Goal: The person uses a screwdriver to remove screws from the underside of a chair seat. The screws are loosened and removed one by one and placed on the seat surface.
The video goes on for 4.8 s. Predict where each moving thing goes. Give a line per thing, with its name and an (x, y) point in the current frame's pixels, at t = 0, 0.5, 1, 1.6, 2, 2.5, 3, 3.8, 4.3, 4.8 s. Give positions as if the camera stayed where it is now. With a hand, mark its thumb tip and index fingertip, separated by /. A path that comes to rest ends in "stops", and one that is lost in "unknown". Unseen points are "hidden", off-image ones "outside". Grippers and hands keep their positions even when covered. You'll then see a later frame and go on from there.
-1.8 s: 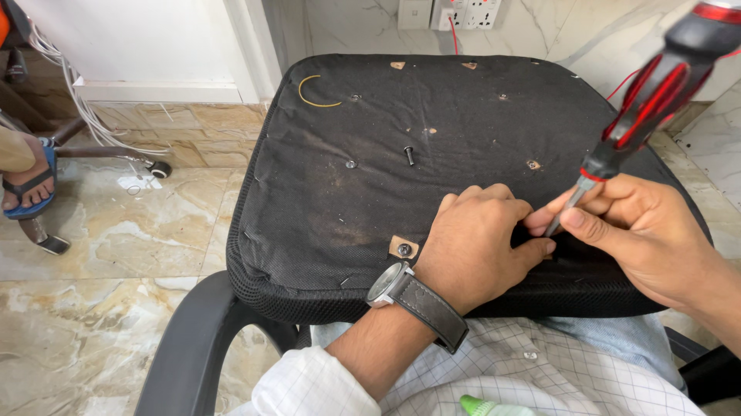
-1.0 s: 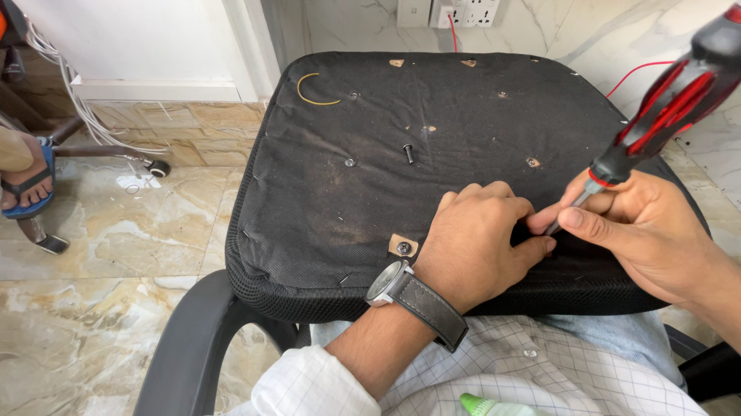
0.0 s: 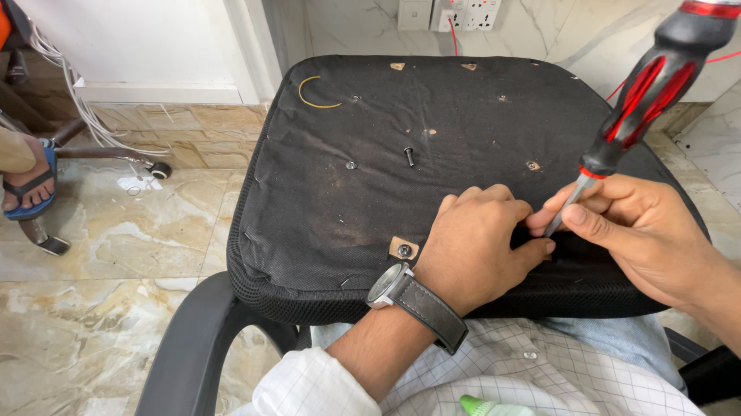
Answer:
red and black screwdriver: (628, 120) (631, 118) (629, 119) (650, 124) (659, 155) (643, 130) (646, 124) (640, 130) (606, 132) (628, 123)
right hand: (573, 212)/(554, 212) (575, 212)/(552, 216) (575, 216)/(558, 213) (573, 218)/(562, 208) (566, 231)/(555, 240) (565, 222)/(558, 222) (564, 215)/(557, 216) (568, 219)/(560, 220) (564, 222)/(547, 215) (575, 217)/(553, 212)

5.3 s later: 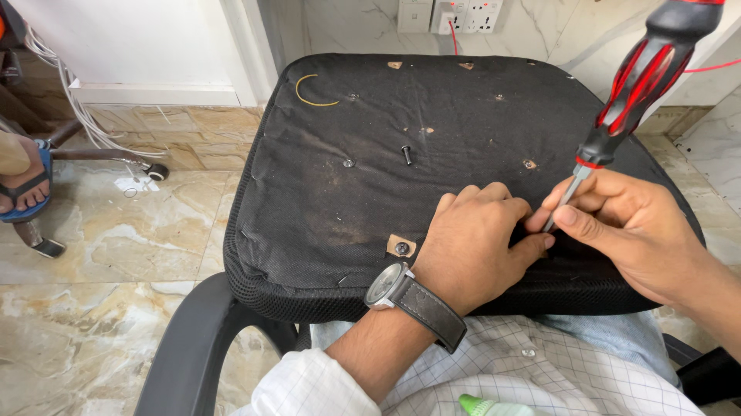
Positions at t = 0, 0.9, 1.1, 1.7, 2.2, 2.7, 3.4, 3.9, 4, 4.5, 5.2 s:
red and black screwdriver: (623, 109) (643, 117) (630, 109) (646, 113) (662, 127) (658, 139) (632, 104) (619, 100) (637, 105) (636, 114) (630, 99)
right hand: (566, 211)/(549, 214) (571, 211)/(553, 210) (570, 211)/(552, 204) (566, 209)/(553, 201) (569, 215)/(551, 202) (569, 219)/(554, 224) (564, 207)/(552, 199) (565, 206)/(546, 206) (563, 206)/(547, 204) (564, 205)/(554, 208) (573, 194)/(559, 197)

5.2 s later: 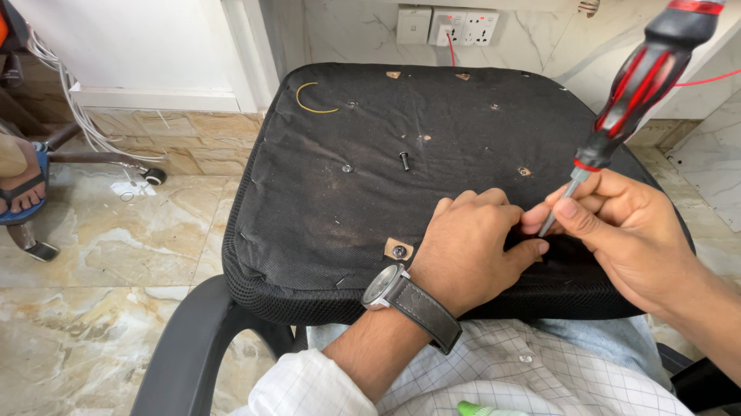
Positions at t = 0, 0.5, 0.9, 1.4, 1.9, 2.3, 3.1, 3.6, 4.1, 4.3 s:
red and black screwdriver: (621, 113) (634, 118) (638, 119) (622, 125) (625, 122) (618, 117) (618, 108) (611, 111) (608, 111) (626, 114)
right hand: (568, 204)/(554, 207) (570, 205)/(553, 206) (569, 206)/(556, 208) (559, 218)/(546, 215) (561, 215)/(552, 209) stops

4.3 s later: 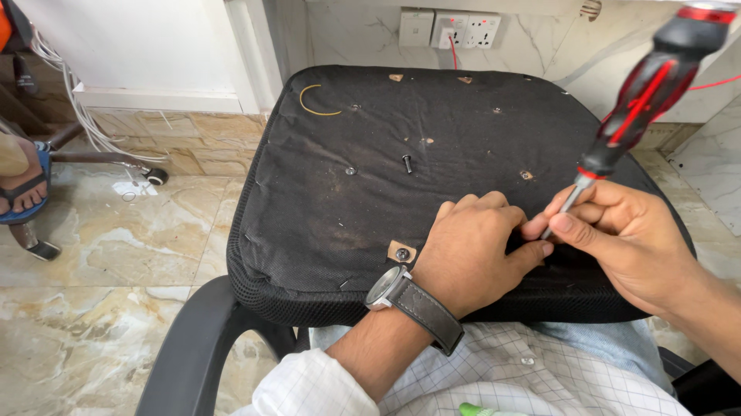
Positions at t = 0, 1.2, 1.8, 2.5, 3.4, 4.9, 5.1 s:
red and black screwdriver: (625, 121) (639, 121) (643, 124) (638, 144) (626, 128) (611, 121) (635, 129)
right hand: (563, 218)/(548, 215) (572, 207)/(548, 212) (572, 207)/(551, 215) (558, 228)/(547, 224) (563, 222)/(552, 220) stops

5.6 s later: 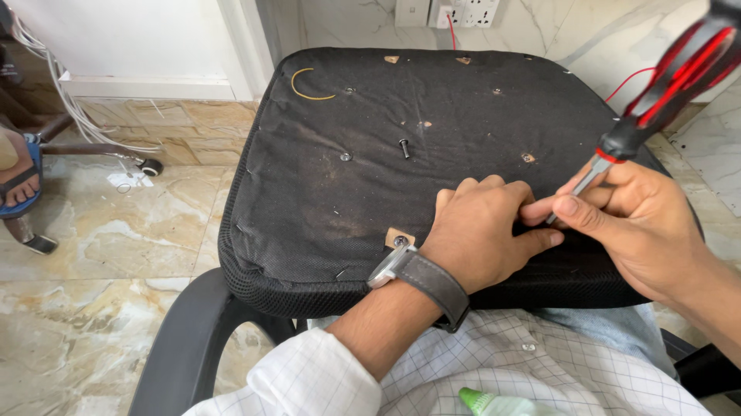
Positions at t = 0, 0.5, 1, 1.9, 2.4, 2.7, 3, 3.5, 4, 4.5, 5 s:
red and black screwdriver: (651, 104) (613, 94) (619, 95) (638, 99) (614, 93) (623, 94) (646, 105) (627, 98) (619, 99) (634, 100) (645, 100)
right hand: (568, 199)/(557, 196) (561, 198)/(547, 187) (568, 198)/(547, 193) (564, 202)/(555, 198) (562, 200)/(545, 193) (565, 200)/(540, 199) (562, 204)/(550, 201) (558, 205)/(544, 199) (564, 207)/(543, 203) (567, 205)/(548, 203) (569, 204)/(549, 200)

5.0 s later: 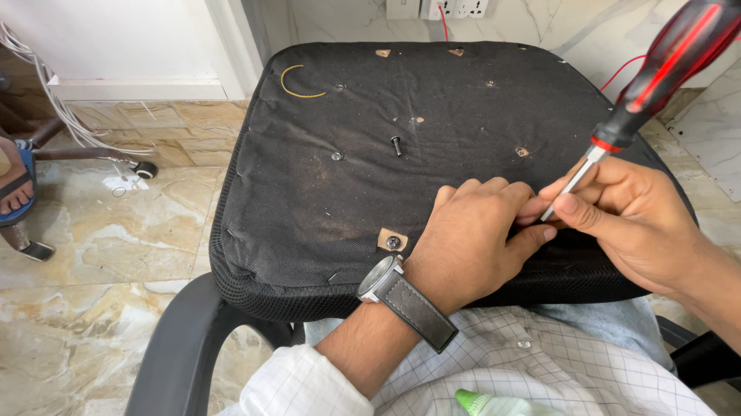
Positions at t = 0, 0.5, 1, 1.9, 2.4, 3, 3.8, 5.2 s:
red and black screwdriver: (644, 94) (647, 94) (608, 89) (625, 90) (629, 95) (648, 95) (656, 91) (619, 86)

